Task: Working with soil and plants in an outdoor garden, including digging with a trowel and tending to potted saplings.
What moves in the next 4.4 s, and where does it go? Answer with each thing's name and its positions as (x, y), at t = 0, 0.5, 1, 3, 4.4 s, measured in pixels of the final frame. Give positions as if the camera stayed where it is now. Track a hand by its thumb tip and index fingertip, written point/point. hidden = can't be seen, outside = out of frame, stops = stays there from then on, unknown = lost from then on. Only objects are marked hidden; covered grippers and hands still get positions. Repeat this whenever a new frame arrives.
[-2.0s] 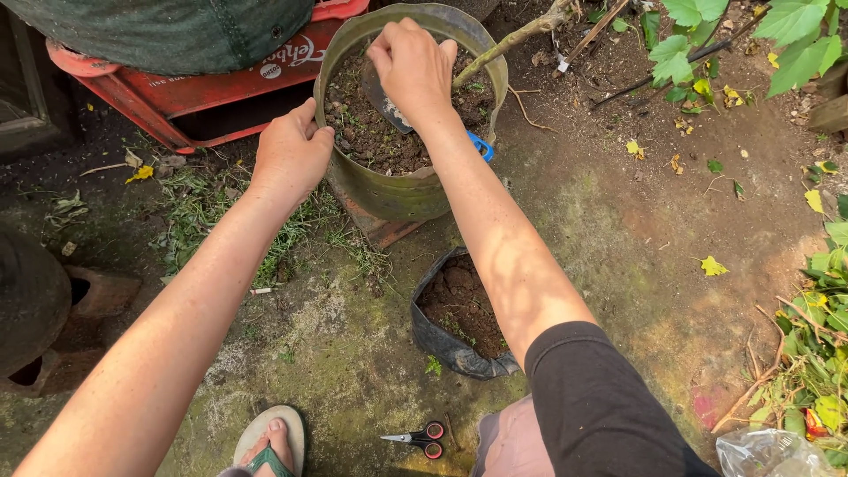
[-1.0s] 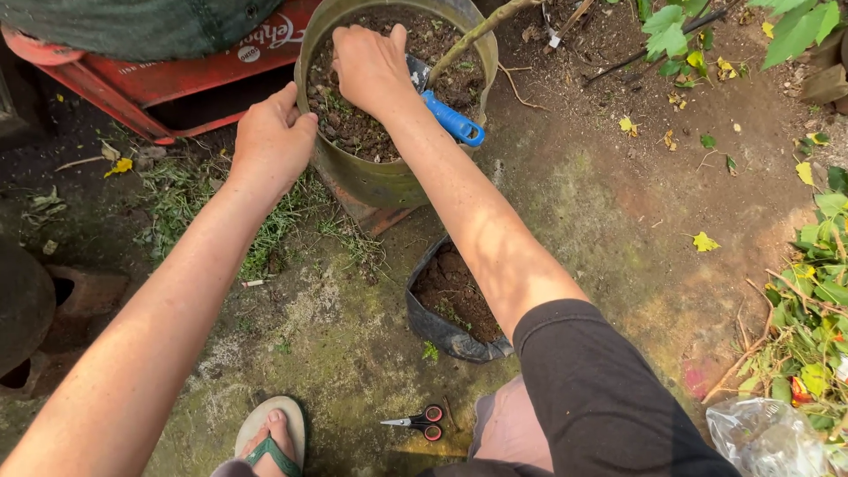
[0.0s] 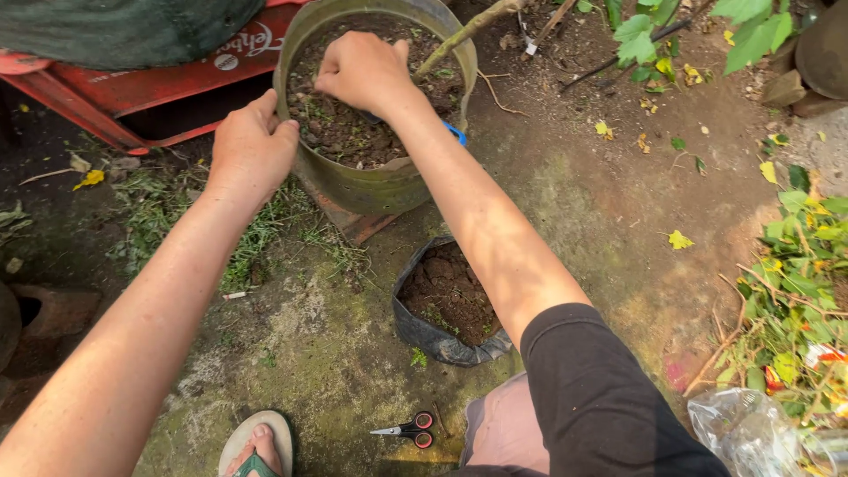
blue-handled garden trowel: (448, 129) (448, 129) (448, 129) (448, 129) (398, 142)
left hand: (292, 123)/(270, 87) (297, 119)/(281, 84) (194, 22)/(185, 16) (190, 6)/(180, 7) (279, 84)/(252, 52)
right hand: (320, 81)/(329, 78) (324, 85)/(329, 89) (222, 47)/(250, 52) (193, 103)/(180, 75) (433, 131)/(445, 131)

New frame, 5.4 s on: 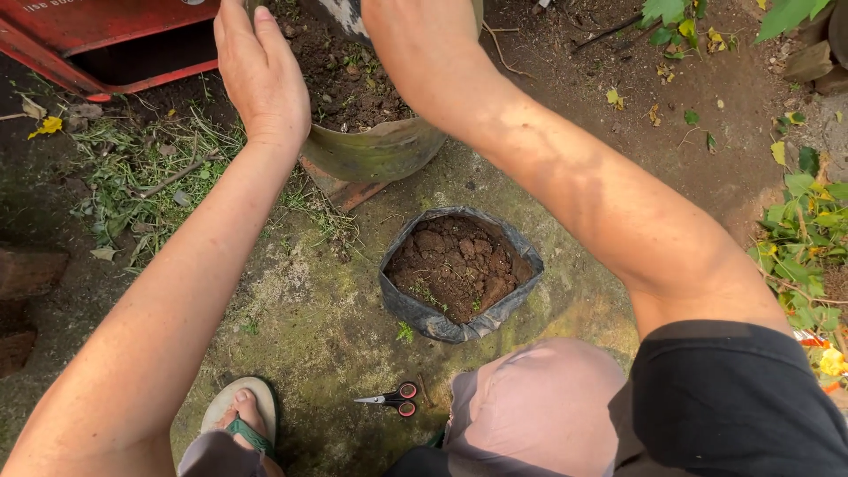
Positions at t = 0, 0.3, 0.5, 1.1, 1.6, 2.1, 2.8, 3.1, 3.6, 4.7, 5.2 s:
blue-handled garden trowel: (352, 16) (397, 52) (420, 39) (412, 63) (391, 45) (417, 23) (406, 28) (396, 6) stops
left hand: (258, 11)/outside (263, 13)/outside (267, 10)/outside (259, 4)/outside (266, 17)/outside (275, 20)/outside (285, 11)/outside (284, 11)/outside (286, 7)/outside (299, 9)/outside (297, 14)/outside
right hand: (413, 20)/(407, 19) (467, 49)/(456, 41) (499, 59)/(487, 56) (458, 87)/(460, 88) (449, 81)/(444, 69) (470, 69)/(463, 60) (432, 56)/(428, 11) (380, 67)/(383, 59) (377, 68)/(385, 58) (378, 74)/(399, 79) (397, 59)/(400, 69)

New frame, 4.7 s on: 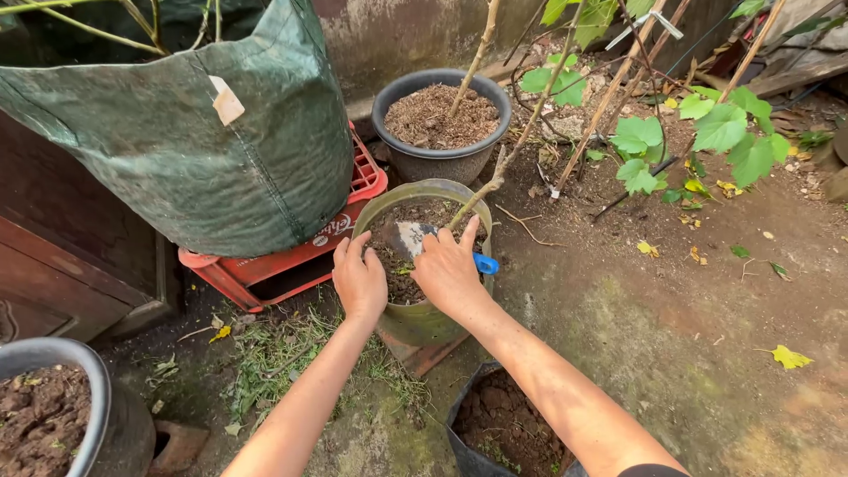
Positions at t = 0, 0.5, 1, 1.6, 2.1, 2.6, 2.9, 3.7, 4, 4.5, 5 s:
small green weed sprig: hidden hidden hidden (413, 257) (413, 256) (411, 251) (408, 252) (373, 231) (338, 222) hidden hidden
left hand: (369, 249)/(366, 233) (367, 252)/(366, 238) (381, 238)/(382, 232) (415, 270)/(412, 261) (409, 264)/(409, 262) (406, 255)/(406, 255) (403, 252)/(403, 252) (379, 227)/(383, 228) (341, 237)/(341, 242) (384, 247)/(388, 243) (383, 249)/(380, 246)
right hand: (417, 275)/(432, 275) (429, 264)/(432, 269) (409, 254)/(418, 255) stops

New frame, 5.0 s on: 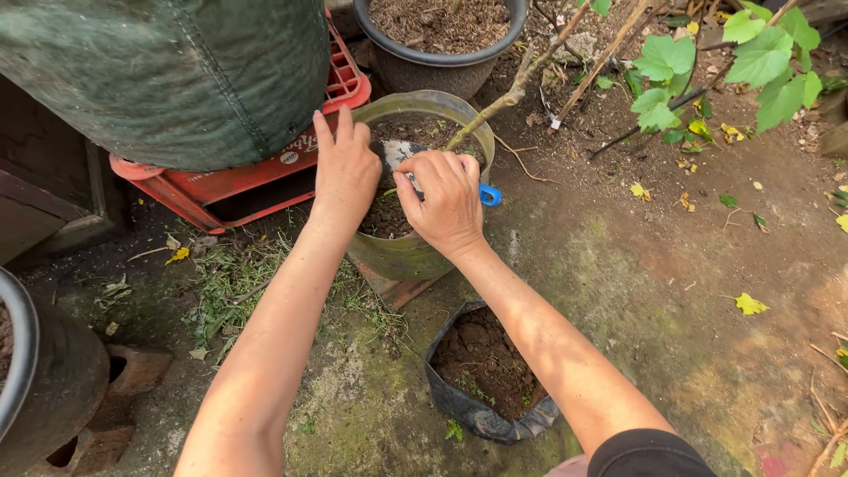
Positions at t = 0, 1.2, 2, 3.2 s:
blue-handled garden trowel: (408, 155) (419, 169) (435, 181) (446, 189)
left hand: (362, 169)/(358, 165) (350, 143)/(327, 121) (345, 141)/(332, 125) (328, 148)/(325, 128)
right hand: (397, 174)/(404, 172) (442, 197)/(449, 186) (468, 170)/(469, 172) (490, 189)/(494, 194)

